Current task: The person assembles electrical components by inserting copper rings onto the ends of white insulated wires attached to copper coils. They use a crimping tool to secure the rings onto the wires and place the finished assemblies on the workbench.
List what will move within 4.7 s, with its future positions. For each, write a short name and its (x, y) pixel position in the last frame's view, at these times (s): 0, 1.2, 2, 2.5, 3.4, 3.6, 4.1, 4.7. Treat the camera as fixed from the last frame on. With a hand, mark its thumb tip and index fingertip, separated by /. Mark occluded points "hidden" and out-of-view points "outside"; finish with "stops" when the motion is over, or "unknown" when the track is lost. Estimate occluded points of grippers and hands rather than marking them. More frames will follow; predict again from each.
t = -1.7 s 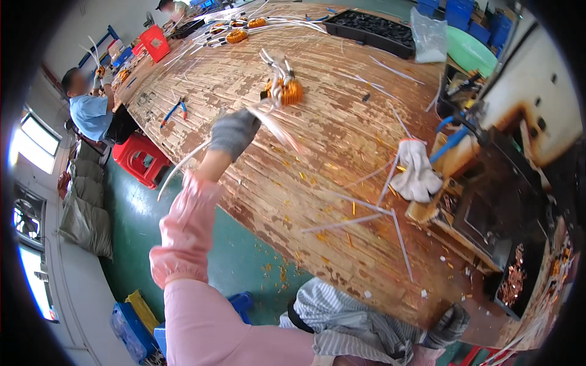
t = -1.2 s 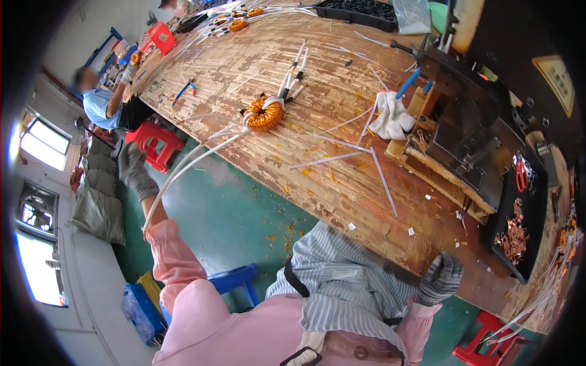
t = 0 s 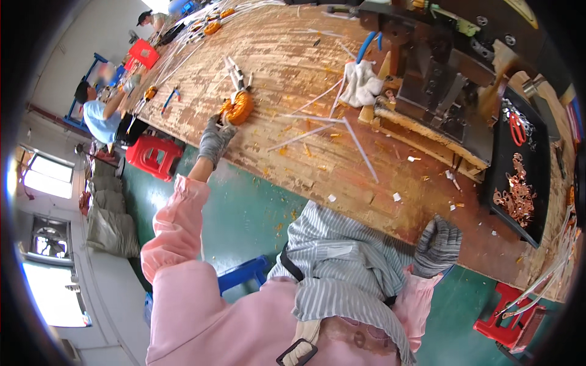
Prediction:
copper coil with white wires: (238, 107) (273, 124) (205, 75) (233, 110) (286, 117) (290, 115) (279, 114) (281, 117)
copper ring terminal: hidden hidden hidden hidden hidden hidden (518, 161) (457, 207)
left hand: (236, 126)/(220, 110) (256, 145)/(259, 135) (196, 72)/(192, 60) (220, 100)/(230, 94) (365, 183)/(374, 169) (368, 182)/(375, 170) (400, 190)/(413, 182) (412, 183)/(410, 171)
right hand: (436, 222)/(441, 217) (243, 245)/(247, 252) (247, 211)/(250, 216) (411, 156)/(420, 151) (393, 209)/(406, 206) (422, 223)/(429, 201) (515, 181)/(515, 167) (448, 218)/(448, 214)

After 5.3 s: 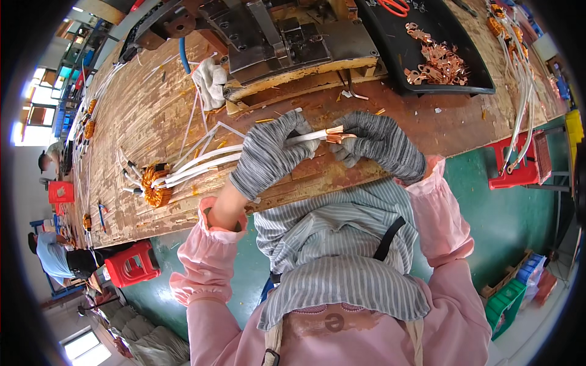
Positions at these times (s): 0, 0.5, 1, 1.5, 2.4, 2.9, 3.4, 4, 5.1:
copper coil with white wires: (157, 185) (156, 184) (154, 180) (145, 169) hidden hidden hidden hidden (157, 189)
copper ring terminal: (342, 136) (339, 137) (331, 134) (302, 82) (289, 55) (290, 41) (287, 46) (288, 48) hidden
left hand: (315, 147)/(307, 134) (282, 159)/(281, 145) (270, 150)/(280, 138) (236, 94)/(238, 104) (226, 76)/(229, 80) (216, 70)/(223, 72) (218, 69)/(221, 72) (220, 68)/(224, 75) (298, 206)/(291, 183)
right hand: (349, 142)/(338, 128) (345, 142)/(336, 133) (341, 136)/(329, 126) (310, 80)/(299, 75) (314, 43)/(302, 42) (306, 31)/(294, 28) (305, 30)/(299, 29) (404, 20)/(401, 19) (361, 199)/(363, 190)

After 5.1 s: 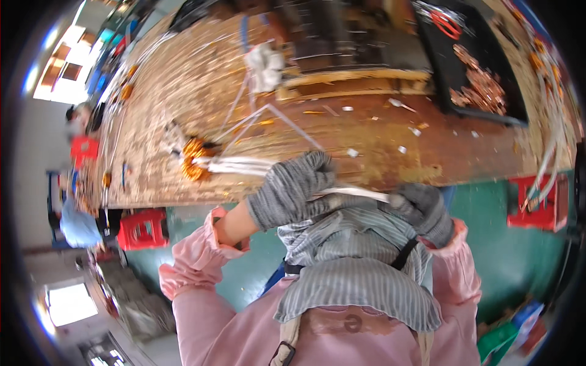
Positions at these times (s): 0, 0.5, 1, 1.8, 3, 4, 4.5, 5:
copper coil with white wires: (195, 158) (203, 160) (192, 169) (490, 255) hidden hidden hidden hidden
copper ring terminal: hidden (364, 223) (278, 227) hidden hidden hidden hidden hidden
left hand: (333, 201)/(330, 178) (269, 205)/(268, 199) (219, 203)/(226, 187) (437, 258)/(471, 220) (416, 200)/(430, 179) (216, 165)/(196, 159) (215, 173)/(201, 168) (200, 179)/(192, 171)
right hand: (393, 205)/(396, 197) (248, 174)/(249, 150) (222, 181)/(232, 168) (501, 271)/(509, 249) (541, 189)/(553, 188) (409, 153)/(408, 148) (403, 163)/(402, 161) (375, 188)/(376, 170)

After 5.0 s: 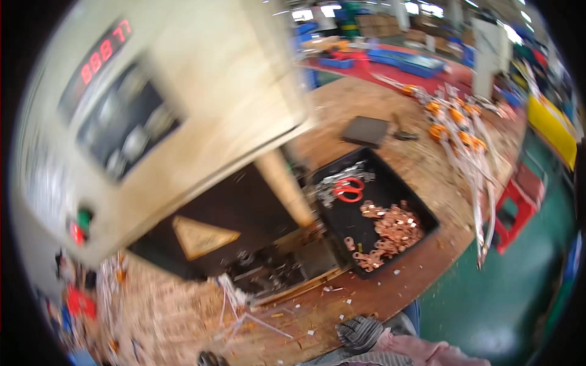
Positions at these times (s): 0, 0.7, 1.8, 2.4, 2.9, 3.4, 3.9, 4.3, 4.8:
copper coil with white wires: hidden (477, 112) (477, 112) (477, 112) (477, 112) (481, 102) (455, 76) (460, 83) (460, 83)
copper coil with white wires: hidden hidden (436, 157) (436, 157) (436, 157) hidden hidden hidden (482, 159)
left hand: (212, 356)/(202, 350) (302, 330)/(294, 323) (539, 207)/(536, 205) (510, 158)/(506, 152) (449, 145)/(435, 136) (451, 154)/(433, 152) (458, 152)/(446, 153) (458, 163)/(444, 166) (473, 153)/(458, 164)
right hand: (343, 339)/(339, 328) (415, 327)/(415, 326) (535, 288)/(534, 288) (538, 195)/(536, 198) (492, 118)/(488, 119) (466, 65)/(467, 72) (461, 100)/(460, 91) (466, 103)/(466, 92) (477, 139)/(471, 137)

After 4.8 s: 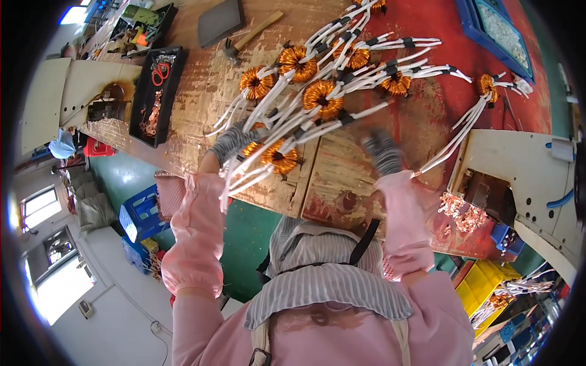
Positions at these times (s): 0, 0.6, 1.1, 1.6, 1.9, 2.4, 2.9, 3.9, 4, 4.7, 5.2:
copper coil with white wires: (369, 3) outside outside (400, 9) (408, 14) stops
copper coil with white wires: (257, 83) (257, 83) (281, 95) (324, 113) (323, 111) (326, 116) stops
copper coil with white wires: (298, 63) (335, 78) (334, 82) (357, 80) (361, 83) stops
copper coil with white wires: (322, 99) (384, 116) (390, 122) stops
copper coil with white wires: (353, 55) (369, 51) (387, 56) stops
copper coil with white wires: (396, 82) (418, 65) (420, 68) stops
copper coil with white wires: (279, 156) (361, 193) stops
copper coil with white wires: (252, 149) (338, 170) stops
left hand: (265, 133)/(261, 119) (313, 155)/(316, 150) (288, 107)/(265, 91) (327, 139)/(304, 115) (324, 149)/(302, 124) (318, 198)/(309, 173) (319, 204)/(312, 172) (280, 199)/(270, 186) (280, 199)/(270, 187) (286, 196)/(266, 174) (298, 205)/(279, 194)
right hand: (373, 138)/(376, 126) (393, 166)/(400, 160) (368, 12)/(375, 2) (382, 27)/(392, 20) (403, 38)/(413, 29) (364, 232)/(367, 225) (374, 276)/(377, 271) (457, 237)/(458, 237) (458, 237)/(458, 238) (451, 251)/(450, 245) (469, 241)/(469, 240)

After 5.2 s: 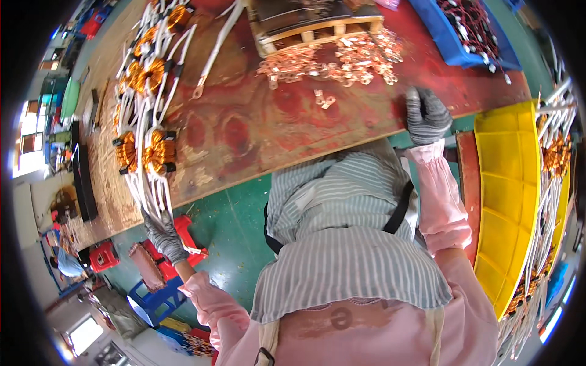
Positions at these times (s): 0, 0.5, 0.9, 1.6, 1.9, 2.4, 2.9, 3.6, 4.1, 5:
copper coil with white wires: outside outside outside (163, 54) (190, 74) (198, 81) (194, 92) (97, 324) (91, 242) (187, 152)
left hand: (165, 210)/(141, 207) (144, 233)/(121, 236) (220, 59)/(204, 48) (47, 165)/(36, 146) (170, 237)/(168, 236) (182, 76)/(168, 71) (190, 84)/(174, 77) (106, 319)/(85, 343) unknown
right hand: (413, 92)/(415, 93) (415, 91)/(416, 91) (410, 99)/(412, 91) (411, 100)/(412, 100) (418, 97)/(420, 96) (413, 96)/(415, 98) (416, 102)/(417, 102) (284, 216)/(259, 220) (207, 340)/(134, 326) (302, 122)/(272, 125)

